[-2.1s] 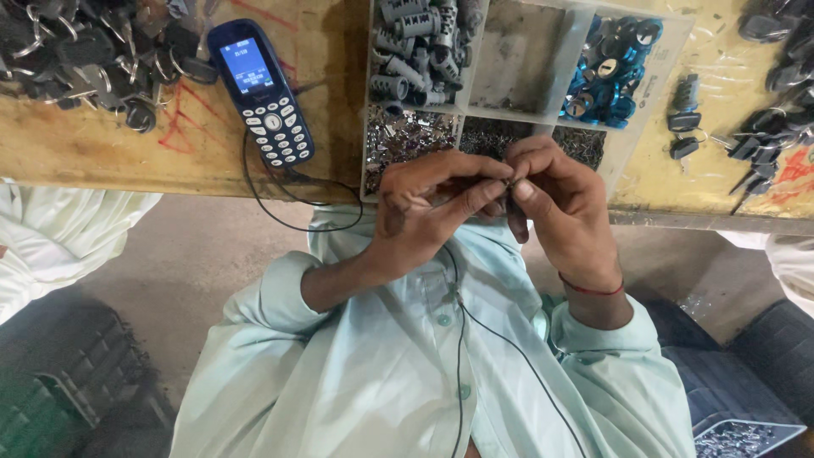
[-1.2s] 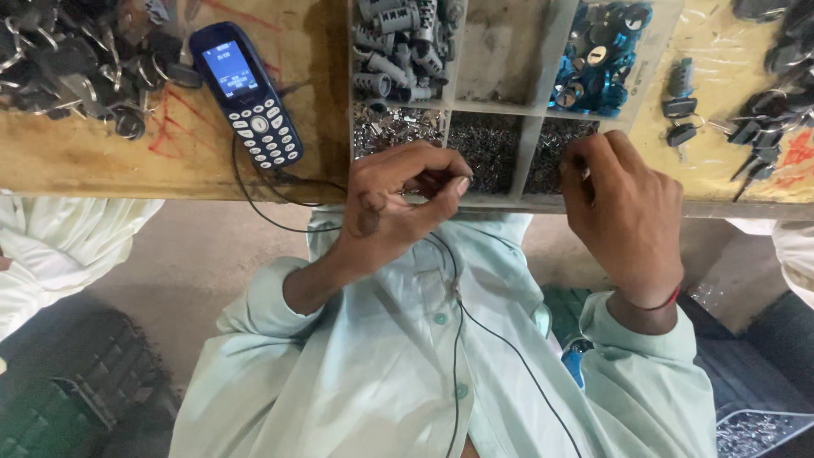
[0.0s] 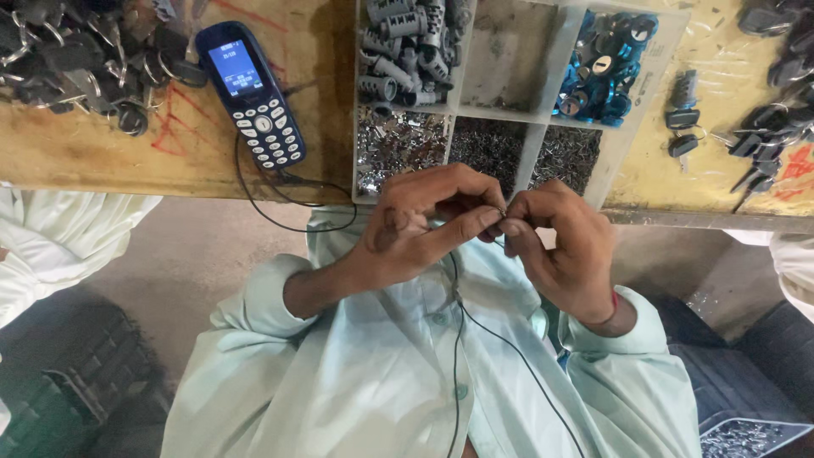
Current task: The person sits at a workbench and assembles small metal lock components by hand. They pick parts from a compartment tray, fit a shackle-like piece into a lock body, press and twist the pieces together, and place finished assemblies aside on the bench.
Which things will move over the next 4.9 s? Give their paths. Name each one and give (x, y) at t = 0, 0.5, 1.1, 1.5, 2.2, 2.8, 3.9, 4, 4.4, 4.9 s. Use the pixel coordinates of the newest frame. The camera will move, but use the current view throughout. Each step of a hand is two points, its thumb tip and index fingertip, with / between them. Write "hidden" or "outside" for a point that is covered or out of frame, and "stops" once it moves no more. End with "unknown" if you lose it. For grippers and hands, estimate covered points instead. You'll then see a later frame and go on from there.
black keys on a ring with attached lock cylinder: (683, 120) (683, 120) (683, 120) (683, 120) (683, 120) (683, 120) (699, 133) (713, 142) (510, 175) (508, 162)
grey lock cylinder: hidden hidden (488, 182) (489, 203) (486, 215) (500, 193) (486, 218) (488, 216) (487, 207) (486, 194)
blue metal lock cap: hidden hidden hidden hidden hidden (515, 192) (504, 219) (505, 217) (505, 209) (505, 198)
left hand: (488, 218)/(495, 205) (466, 243)/(474, 237) (465, 200)/(462, 197) (479, 214)/(465, 209) (488, 227)/(490, 207) (489, 215)/(489, 208) (504, 224)/(507, 197) (506, 223)/(514, 194) (483, 212)/(492, 177) (495, 218)/(490, 174)
right hand: (507, 217)/(516, 209) (457, 142)/(456, 115) (502, 194)/(492, 169) (520, 205)/(492, 190) (600, 77)/(607, 69) (532, 203)/(537, 191) (676, 155)/(726, 140) (700, 157)/(734, 142) (497, 212)/(537, 199) (511, 216)/(547, 147)

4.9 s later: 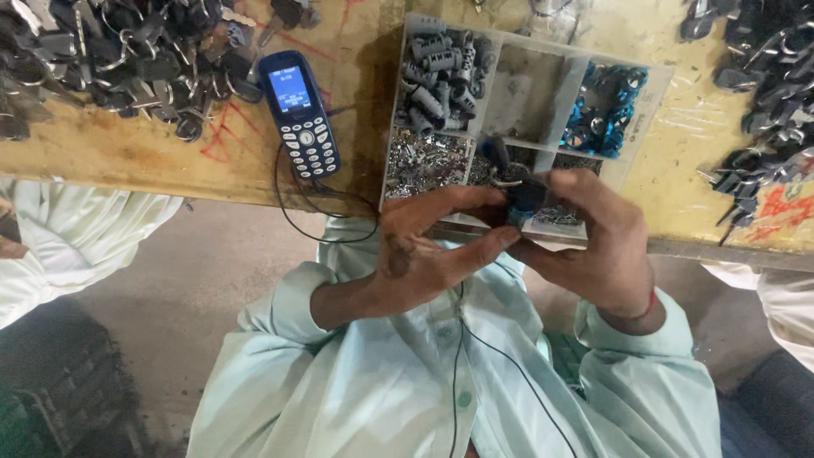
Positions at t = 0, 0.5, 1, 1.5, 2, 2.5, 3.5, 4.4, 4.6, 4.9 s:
left hand: (506, 235)/(502, 196) (502, 230)/(493, 196) (499, 231)/(494, 196) (440, 212)/(436, 195) (425, 203)/(427, 190) (449, 199)/(451, 186) (461, 203)/(464, 189) (476, 205)/(477, 192) (497, 208)/(500, 189) (495, 205)/(501, 187)
right hand: (517, 240)/(551, 178) (522, 220)/(531, 208) (507, 234)/(530, 170) (582, 158)/(595, 133) (493, 201)/(500, 187) (492, 200)/(496, 189) (505, 191)/(508, 176) (517, 197)/(518, 187) (521, 207)/(516, 204) (520, 211)/(520, 206)

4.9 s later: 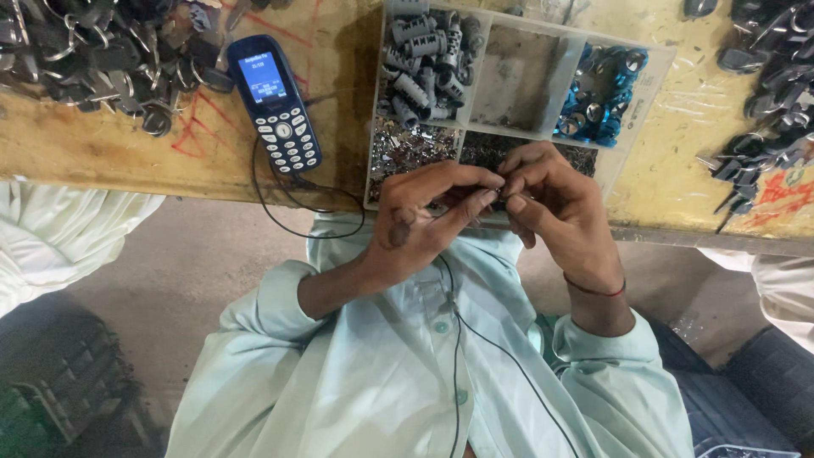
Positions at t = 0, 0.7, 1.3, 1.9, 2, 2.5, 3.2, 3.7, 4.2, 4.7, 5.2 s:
left hand: (488, 196)/(493, 177) (491, 212)/(505, 194) (490, 227)/(505, 205) (488, 217)/(497, 200) (488, 216)/(498, 200) (485, 210)/(490, 195) (482, 212)/(489, 205) (486, 218)/(488, 206) (497, 218)/(500, 208) (497, 229)/(501, 216) (476, 233)/(481, 225)
right hand: (513, 201)/(514, 195) (516, 201)/(502, 203) (513, 206)/(505, 205) (510, 209)/(506, 200) (512, 210)/(511, 201) (510, 209)/(520, 199) (549, 195)/(559, 191) (538, 195)/(547, 184) (516, 215)/(533, 207) (513, 222)/(520, 211) (504, 213)/(521, 171)

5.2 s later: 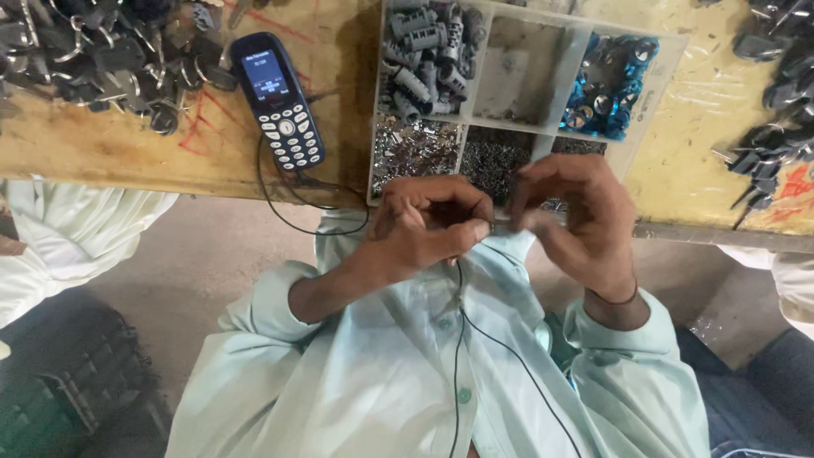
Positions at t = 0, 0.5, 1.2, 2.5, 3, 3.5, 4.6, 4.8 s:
pair of black keys on a ring: hidden hidden hidden hidden hidden hidden (570, 219) (585, 206)
grey lock cylinder: hidden (489, 181) (500, 207) hidden (511, 221) hidden (502, 223) (532, 202)
left hand: (481, 230)/(486, 222) (475, 226)/(479, 221) (488, 216)/(476, 211) (504, 246)/(508, 230) (500, 235)/(499, 228) (503, 239)/(521, 218) (498, 223)/(520, 200) (494, 232)/(514, 209)
right hand: (509, 209)/(526, 166) (514, 196)/(502, 167) (513, 202)/(504, 186) (615, 103)/(630, 103) (546, 232)/(532, 213) (512, 230)/(524, 204) (570, 215)/(571, 200) (547, 228)/(535, 204)

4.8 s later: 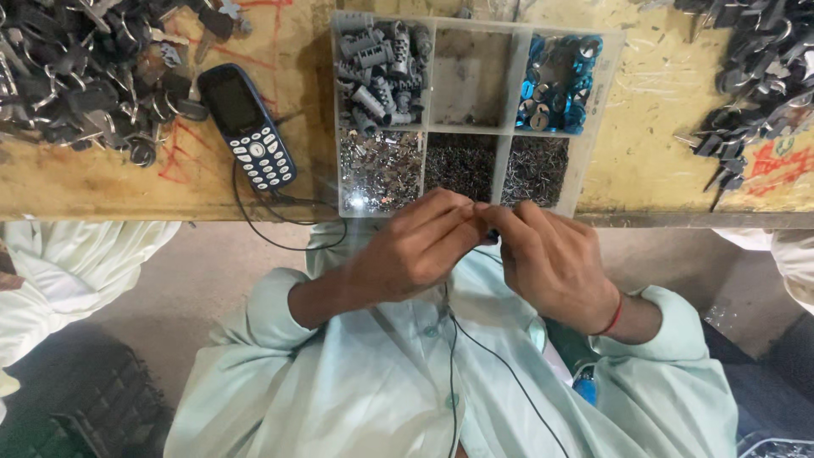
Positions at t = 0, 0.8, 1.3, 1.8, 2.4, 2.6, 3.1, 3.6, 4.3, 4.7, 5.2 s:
pair of black keys on a ring: (555, 202) (613, 135) stops
grey lock cylinder: (500, 202) (622, 99) stops
left hand: (470, 235)/(483, 210) (389, 196)/(388, 183) (458, 219)/(466, 203) (463, 215)/(469, 193) (462, 218)/(462, 208) (461, 220)/(461, 209) (474, 231)/(481, 224) (472, 229)/(474, 213) (465, 237)/(469, 222) (449, 251)/(459, 242) (427, 231)/(431, 223)
right hand: (524, 226)/(508, 204) (465, 167)/(468, 157) (493, 217)/(492, 211) (486, 211)/(494, 201) (544, 183)/(547, 177) (556, 179)/(552, 171) (487, 239)/(495, 226) (491, 240)/(498, 228) (484, 241)/(491, 233) (482, 259)/(488, 220) (466, 196)/(444, 181)

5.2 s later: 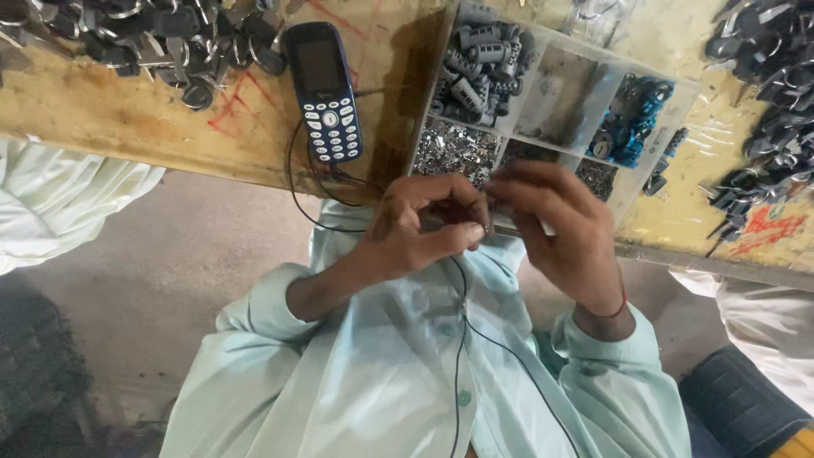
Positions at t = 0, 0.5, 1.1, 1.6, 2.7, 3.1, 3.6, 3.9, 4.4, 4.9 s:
pair of black keys on a ring: (655, 178) (655, 178) (655, 178) (655, 178) (655, 178) (655, 178) (662, 200) (610, 216) (540, 225) (529, 217)
grey lock cylinder: (673, 146) (673, 146) (673, 146) (673, 146) (673, 146) (673, 146) (659, 154) (630, 165) (525, 188) (520, 181)
blue metal lock cap: hidden hidden hidden hidden (535, 227) (513, 231) (531, 233) (537, 237) (516, 239) (513, 235)
left hand: (476, 234)/(478, 227) (497, 242)/(484, 235) (500, 237)/(488, 231) (513, 246)/(520, 212) (505, 243)/(513, 236) (505, 243)/(519, 228) (516, 243)/(534, 218) (518, 240)/(545, 213) (509, 252)/(521, 224) (502, 247)/(512, 222)
right hand: (512, 207)/(502, 190) (521, 232)/(518, 217) (520, 230)/(527, 219) (514, 242)/(537, 219) (534, 240)/(540, 219) (523, 242)/(538, 212) (636, 192)/(669, 196) (593, 215)/(632, 221) (500, 259)/(538, 234) (495, 256)/(532, 230)

